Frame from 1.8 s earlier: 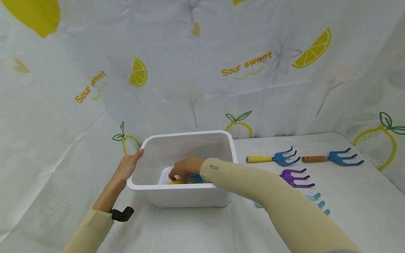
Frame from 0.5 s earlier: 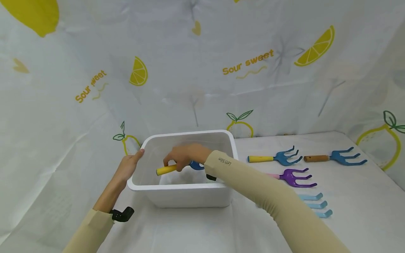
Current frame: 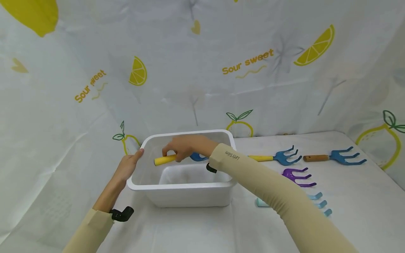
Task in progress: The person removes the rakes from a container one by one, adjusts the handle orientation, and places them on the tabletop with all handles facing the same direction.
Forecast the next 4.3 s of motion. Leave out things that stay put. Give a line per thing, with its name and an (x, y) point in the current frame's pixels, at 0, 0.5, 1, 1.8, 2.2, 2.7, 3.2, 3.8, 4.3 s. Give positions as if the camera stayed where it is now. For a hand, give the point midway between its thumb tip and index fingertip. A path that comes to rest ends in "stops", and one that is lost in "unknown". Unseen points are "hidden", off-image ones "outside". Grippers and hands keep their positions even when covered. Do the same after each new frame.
large blue rake with yellow handle: (188, 156) (194, 150) (205, 145) (238, 137) (258, 140) (281, 142) (304, 147) (331, 158) (345, 166)
right hand: (175, 161) (179, 154) (191, 149) (223, 139) (242, 142) (265, 145) (288, 148) (313, 159) (331, 167)

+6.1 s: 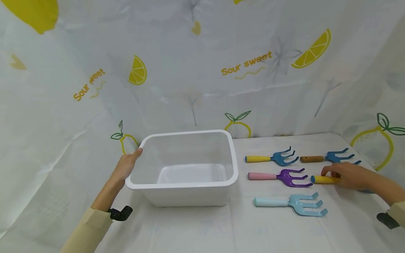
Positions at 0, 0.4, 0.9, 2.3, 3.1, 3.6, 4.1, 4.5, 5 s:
right hand: (335, 181) (334, 170) (313, 145) (205, 143) (178, 158) (174, 167) (172, 171) (174, 171) (173, 184)

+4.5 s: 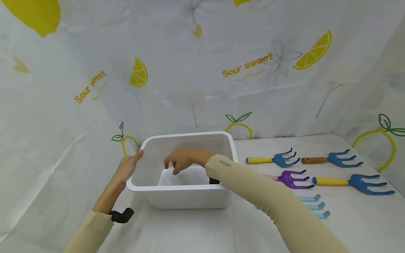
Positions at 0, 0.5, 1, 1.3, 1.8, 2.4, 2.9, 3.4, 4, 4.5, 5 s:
green rake with wooden handle: hidden hidden hidden hidden hidden (192, 184) (192, 183) (188, 173) (186, 163) (188, 153) (197, 146)
right hand: (175, 173) (174, 185) (178, 194) (178, 196) (178, 198) (182, 189) (182, 187) (177, 177) (176, 165) (176, 155) (185, 147)

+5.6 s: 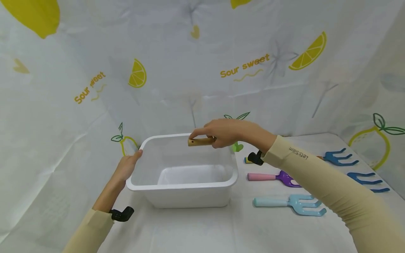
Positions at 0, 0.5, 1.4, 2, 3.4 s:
green rake with wooden handle: (219, 141) (242, 141) (291, 152) (325, 167) (363, 211)
right hand: (208, 141) (230, 140) (278, 153) (312, 167) (351, 212)

